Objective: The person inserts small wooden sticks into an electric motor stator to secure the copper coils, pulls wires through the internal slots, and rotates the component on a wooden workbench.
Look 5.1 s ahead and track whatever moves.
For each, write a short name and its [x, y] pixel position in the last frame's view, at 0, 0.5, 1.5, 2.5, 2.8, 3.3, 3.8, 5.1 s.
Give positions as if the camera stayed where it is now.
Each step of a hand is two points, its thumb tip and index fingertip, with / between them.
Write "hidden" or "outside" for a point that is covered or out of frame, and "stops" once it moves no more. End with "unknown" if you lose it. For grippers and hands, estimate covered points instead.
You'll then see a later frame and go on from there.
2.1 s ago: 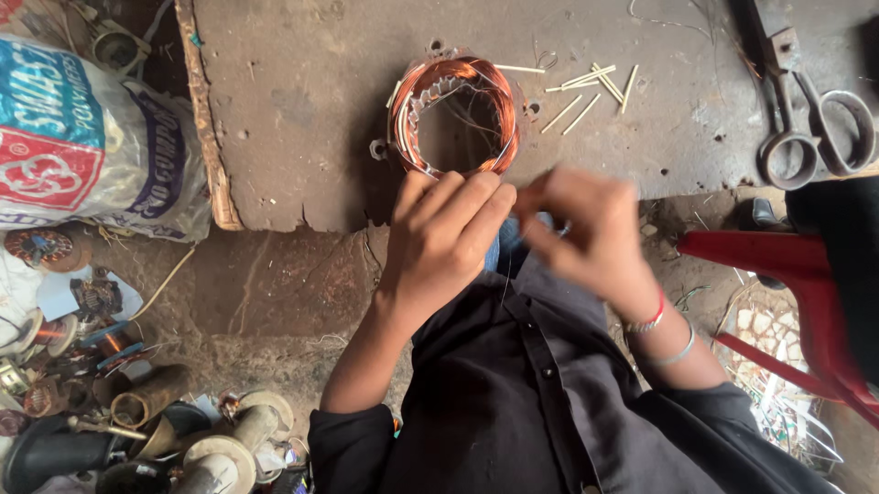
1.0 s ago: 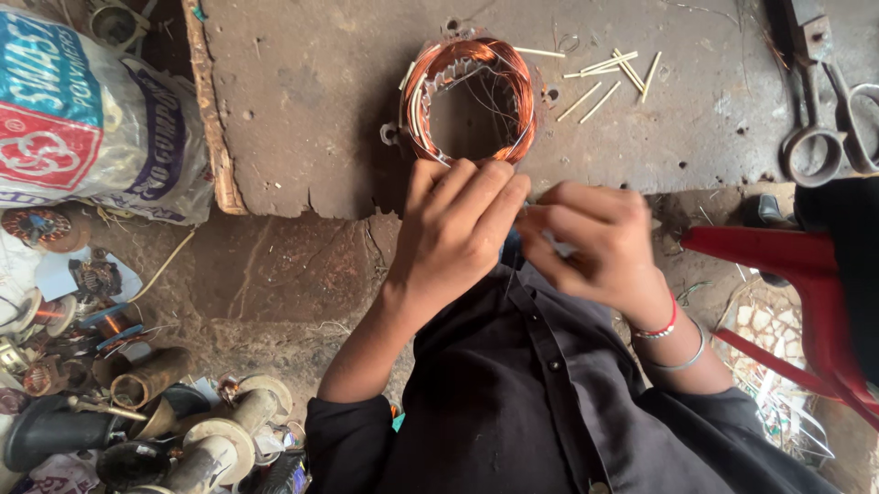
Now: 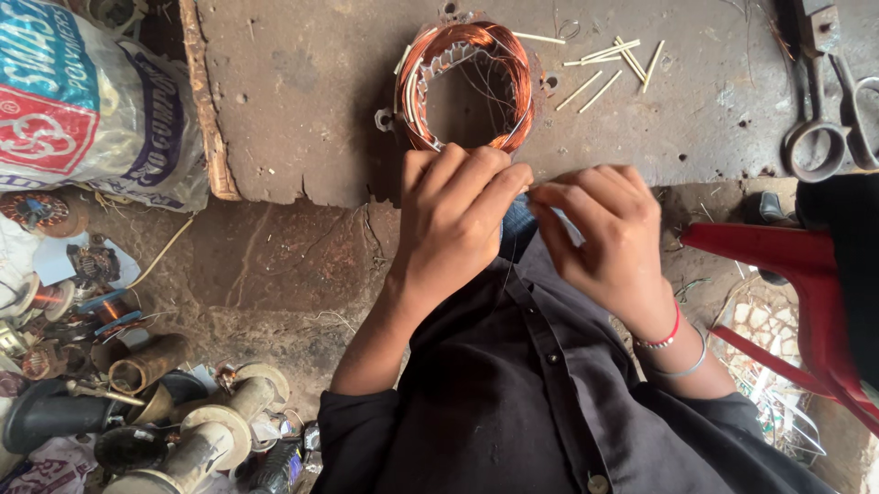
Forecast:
left hand: [505, 181]/[525, 170] [508, 182]/[533, 167] [511, 190]/[533, 174] [512, 188]/[530, 176] [517, 190]/[528, 187] [532, 189]/[534, 177] [531, 197]/[540, 179] [527, 211]/[537, 192]
right hand: [542, 203]/[545, 193] [548, 216]/[546, 205] [549, 221]/[546, 210] [559, 221]/[554, 214] [618, 228]/[620, 221] [552, 197]/[561, 183] [563, 194]/[569, 184] [567, 221]/[588, 216]

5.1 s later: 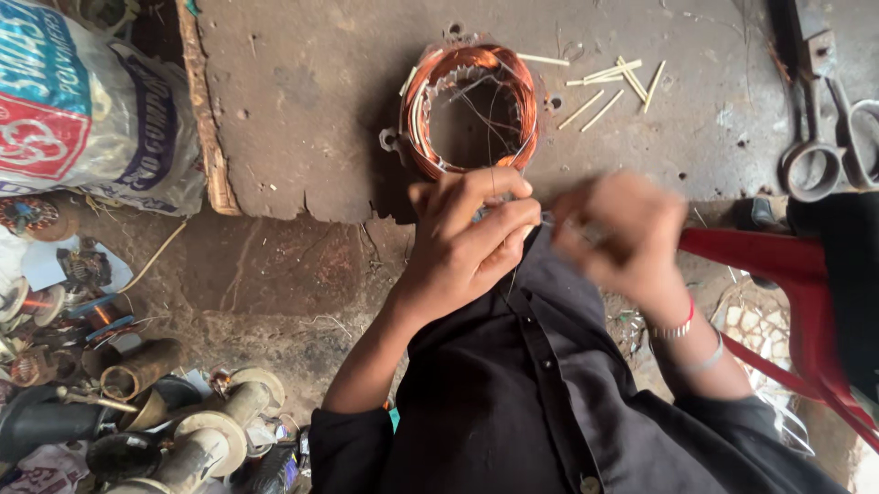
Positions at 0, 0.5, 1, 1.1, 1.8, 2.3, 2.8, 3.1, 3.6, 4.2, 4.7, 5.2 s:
copper-wound motor stator: [470, 111] [470, 111] [470, 111] [470, 111] [470, 111] [470, 111] [470, 111] [470, 111] [470, 111] [478, 129] [481, 120] [489, 122]
small pale stick: hidden [485, 202] [480, 201] [482, 201] [490, 200] [499, 196] [523, 190] [523, 182] [508, 188] [496, 199] [495, 191] [528, 180]
left hand: [525, 231]/[536, 214] [470, 216]/[460, 210] [465, 214]/[456, 206] [465, 215]/[456, 206] [459, 216]/[451, 207] [479, 197]/[481, 186] [495, 198]/[491, 191] [503, 188]/[502, 178] [470, 203]/[463, 196] [465, 203]/[467, 193] [474, 191]/[466, 176] [510, 186]/[496, 165]
right hand: [564, 240]/[584, 236] [597, 186]/[612, 184] [518, 211]/[527, 207] [519, 210]/[531, 204] [569, 204]/[578, 216] [502, 196]/[528, 183] [590, 164]/[581, 158] [578, 164]/[580, 157] [553, 151]/[572, 94] [557, 186]/[572, 152] [535, 175]/[528, 170] [551, 163]/[564, 161]

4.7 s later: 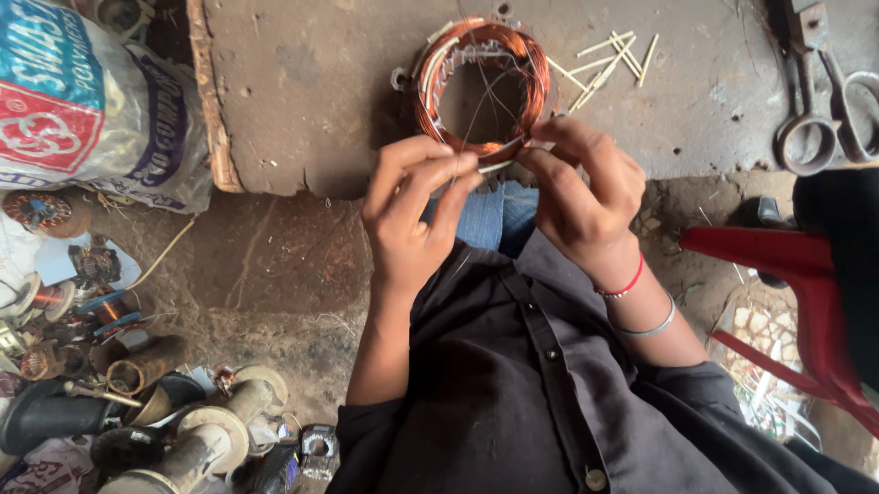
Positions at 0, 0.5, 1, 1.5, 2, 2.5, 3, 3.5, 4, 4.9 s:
small pale stick: [648, 60] [648, 60] [648, 60] [648, 60] [651, 52] [667, 128] [685, 219] [716, 303] [681, 284] [668, 266]
small pale stick: [496, 166] [530, 155] [519, 144] [526, 157] stops
left hand: [476, 168]/[467, 151] [511, 163]/[497, 141] [517, 156]/[492, 142] [477, 176]/[471, 151] [490, 196]/[491, 194] [520, 210]/[521, 202] [597, 374]/[577, 345] [628, 311]/[627, 291] [618, 293]/[612, 277] [578, 293]/[579, 268]
right hand: [536, 152]/[528, 145] [551, 140]/[565, 137] [542, 130]/[564, 136] [666, 113]/[665, 110] [679, 94]/[641, 86] [717, 51]/[714, 42] [680, 224]/[687, 215] [712, 316]/[710, 290] [679, 293]/[678, 272] [667, 272]/[662, 259]

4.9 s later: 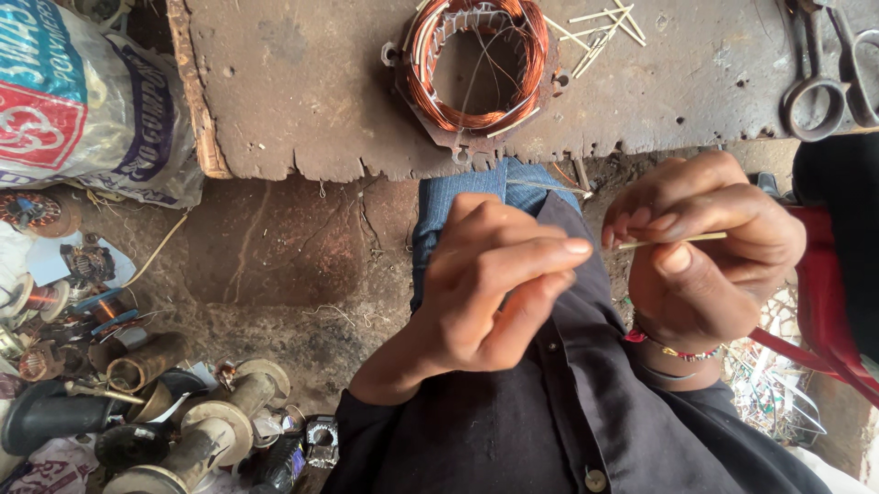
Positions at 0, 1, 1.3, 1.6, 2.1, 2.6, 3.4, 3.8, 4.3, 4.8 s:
small pale stick: [672, 240] [584, 263] [534, 246] [496, 160] [502, 161] stops
left hand: [572, 273]/[573, 245] [562, 256]/[560, 249] [557, 270]/[567, 271] [523, 192]/[517, 181] [514, 206]/[527, 184] [504, 196]/[519, 176] [498, 221]/[519, 199] [520, 212]/[493, 210] [484, 167]/[491, 149] [673, 249]/[693, 210]
right hand: [670, 247]/[664, 232] [634, 311]/[618, 283] [607, 420]/[584, 368] [607, 387]/[593, 350] [538, 234]/[549, 226] [567, 253]/[570, 243] [559, 227]/[567, 232] [642, 141]/[654, 150] [613, 22]/[614, 17] [764, 125]/[758, 136]

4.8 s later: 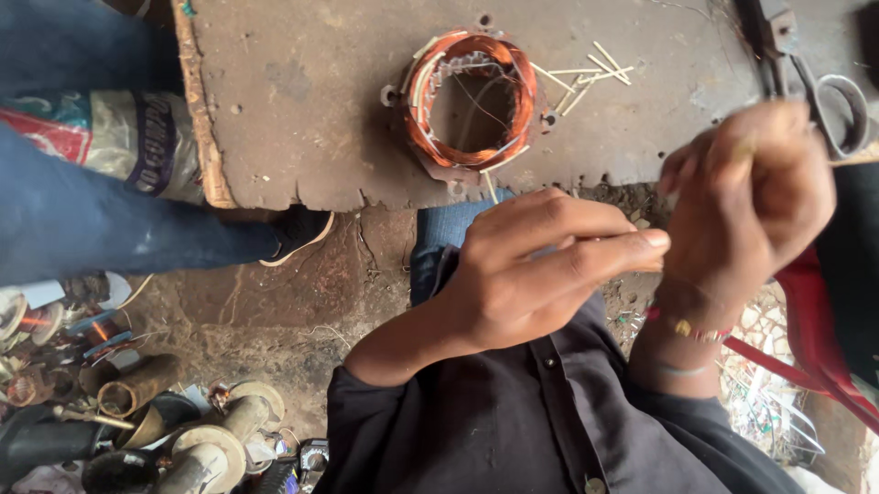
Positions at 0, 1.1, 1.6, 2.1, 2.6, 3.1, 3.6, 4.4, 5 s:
copper-wound motor stator: [467, 103] [467, 103] [467, 103] [467, 103] [467, 103] [467, 103] [502, 101] [505, 91] [508, 95]
small pale stick: hidden [784, 313] [729, 267] [619, 228] [540, 200] [482, 180] hidden hidden hidden
left hand: [649, 270]/[661, 236] [673, 307]/[685, 279] [619, 260]/[641, 232] [550, 232]/[553, 224] [514, 208]/[510, 191] [487, 203]/[438, 169] [456, 180]/[434, 153] [556, 179]/[551, 161] [548, 197]/[564, 179]
right hand: [727, 157]/[723, 166] [775, 328]/[805, 291] [721, 275]/[715, 262] [581, 267]/[588, 246] [557, 382]/[563, 351] [545, 155]/[557, 119] [539, 171]/[567, 147] [606, 179]/[608, 196] [594, 241]/[611, 252]

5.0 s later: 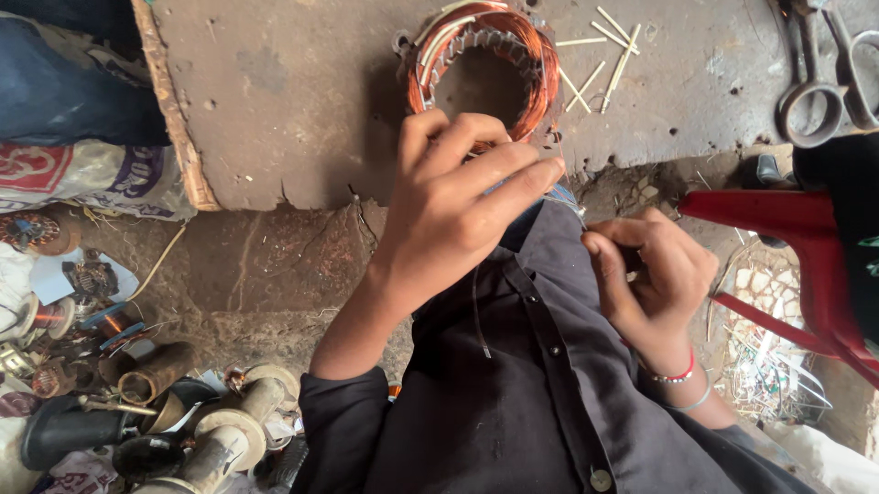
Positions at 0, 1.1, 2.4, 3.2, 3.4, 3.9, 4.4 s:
copper-wound motor stator: [482, 75] [479, 87] [467, 79] [466, 73] [461, 74] [460, 83] [468, 73]
left hand: [536, 184]/[552, 165] [514, 195]/[534, 174] [507, 192]/[529, 179] [518, 183]/[527, 169] [516, 188]/[521, 174] [518, 181]/[521, 176] [526, 192]/[532, 166]
right hand: [590, 228]/[608, 239] [543, 203]/[558, 195] [551, 218]/[552, 216] [547, 218]/[548, 213] [557, 199]/[556, 197] [559, 193]/[555, 187] [627, 223]/[648, 202]

